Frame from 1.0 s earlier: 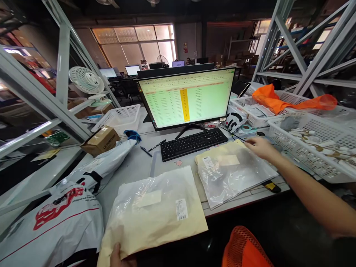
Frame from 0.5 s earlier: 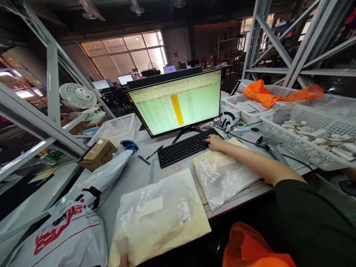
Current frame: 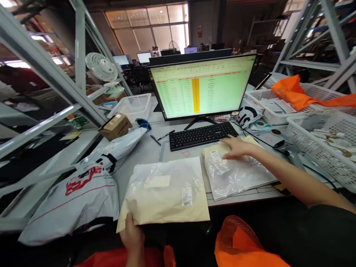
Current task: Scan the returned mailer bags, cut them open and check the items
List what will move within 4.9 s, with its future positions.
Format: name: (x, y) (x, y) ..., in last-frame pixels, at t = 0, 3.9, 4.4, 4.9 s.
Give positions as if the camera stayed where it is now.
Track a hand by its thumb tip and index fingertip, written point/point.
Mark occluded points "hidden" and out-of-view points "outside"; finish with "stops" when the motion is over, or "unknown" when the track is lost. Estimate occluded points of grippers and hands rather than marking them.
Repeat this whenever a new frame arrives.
white mailer bag with red and black print: (78, 199) (194, 248) (176, 197) (170, 198)
gray barcode scanner: (294, 157) hidden (264, 214) (294, 179)
left hand: (133, 209)/(129, 204) (171, 256)/(179, 255) (159, 216)/(162, 218) (142, 214)/(148, 211)

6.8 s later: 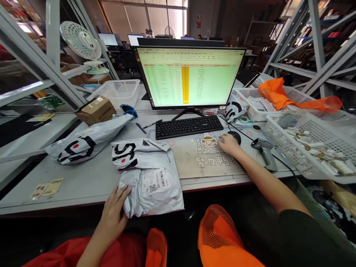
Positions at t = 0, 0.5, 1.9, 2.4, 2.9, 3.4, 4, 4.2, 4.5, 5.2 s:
white mailer bag with red and black print: (149, 178) (151, 175) (133, 162) (183, 169) (194, 186) (174, 179) (176, 176) (173, 180) (175, 172) (180, 174)
black and yellow utility knife: (246, 166) (246, 166) (230, 163) (186, 135) (188, 144) (196, 135) (201, 138) (201, 148) (191, 168) (244, 111)
left hand: (126, 210)/(130, 191) (129, 205)/(132, 198) (51, 167)/(65, 170) (146, 163)/(149, 157) (183, 167)/(183, 170) (169, 157)/(160, 163) (156, 165)/(151, 170) (160, 164)/(150, 170) (160, 162)/(157, 166) (160, 185)/(160, 187)
right hand: (218, 141)/(219, 137) (220, 140)/(222, 134) (229, 168)/(226, 162) (185, 143)/(183, 127) (188, 148)/(187, 146) (195, 142)/(190, 136) (199, 141)/(198, 138) (194, 152)/(196, 141) (186, 171)/(194, 161) (235, 121)/(244, 117)

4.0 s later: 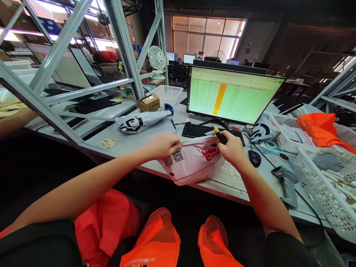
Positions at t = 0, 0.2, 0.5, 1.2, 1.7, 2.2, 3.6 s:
black and yellow utility knife: (220, 136) (218, 140) (206, 152) (265, 127) (244, 160) (256, 170) (256, 170)
left hand: (181, 147)/(176, 149) (184, 146)/(176, 148) (185, 145)/(181, 147) (181, 159)/(179, 161) (198, 146)/(193, 150) (203, 151)/(194, 158) (181, 142)/(175, 145)
right hand: (218, 141)/(218, 139) (212, 145)/(215, 139) (201, 156)/(209, 153) (254, 133)/(266, 134) (239, 160)/(241, 156) (214, 163)/(212, 160) (220, 172)/(220, 174)

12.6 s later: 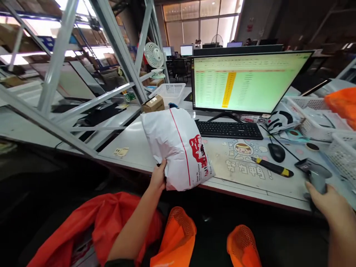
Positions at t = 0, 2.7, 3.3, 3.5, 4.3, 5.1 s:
white mailer bag with red and black print: (178, 148) (180, 178) (190, 161) (174, 128) (187, 165) (192, 166)
black and yellow utility knife: (274, 168) hidden (272, 164) (277, 165) (278, 166) (261, 171)
left hand: (166, 156)/(167, 156) (164, 173)/(162, 167) (181, 173)/(183, 173) (144, 107)/(147, 114) (170, 176)/(168, 166) (186, 171)/(185, 170)
right hand: (308, 183)/(318, 182) (254, 154)/(258, 150) (273, 170)/(277, 162) (276, 170)/(279, 162) (277, 170)/(280, 163) (260, 177)/(260, 165)

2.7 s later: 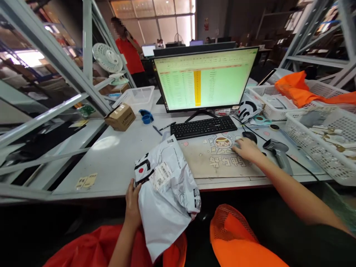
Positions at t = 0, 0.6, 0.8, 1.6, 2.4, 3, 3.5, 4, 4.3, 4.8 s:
white mailer bag with red and black print: (166, 193) (169, 177) (143, 143) (169, 178) (176, 177) (174, 177) (177, 171) (174, 181) (176, 185) (182, 188)
black and yellow utility knife: hidden (248, 151) (252, 152) (253, 152) (240, 164) (188, 183) (186, 180) (247, 142) (250, 160) (250, 160)
left hand: (146, 194)/(143, 187) (161, 195)/(163, 194) (93, 128)/(102, 134) (153, 197)/(148, 185) (170, 184)/(169, 184) (171, 183)/(172, 188) (174, 184)/(174, 190) (176, 186)/(171, 193) (184, 173)/(179, 180) (179, 166)/(176, 174)
right hand: (232, 146)/(235, 142) (250, 157)/(251, 149) (252, 156)/(253, 149) (253, 157)/(254, 149) (241, 169)/(238, 157) (197, 187)/(193, 177) (193, 185)/(190, 173) (247, 144)/(250, 139) (211, 171)/(208, 163) (195, 180)/(199, 184)

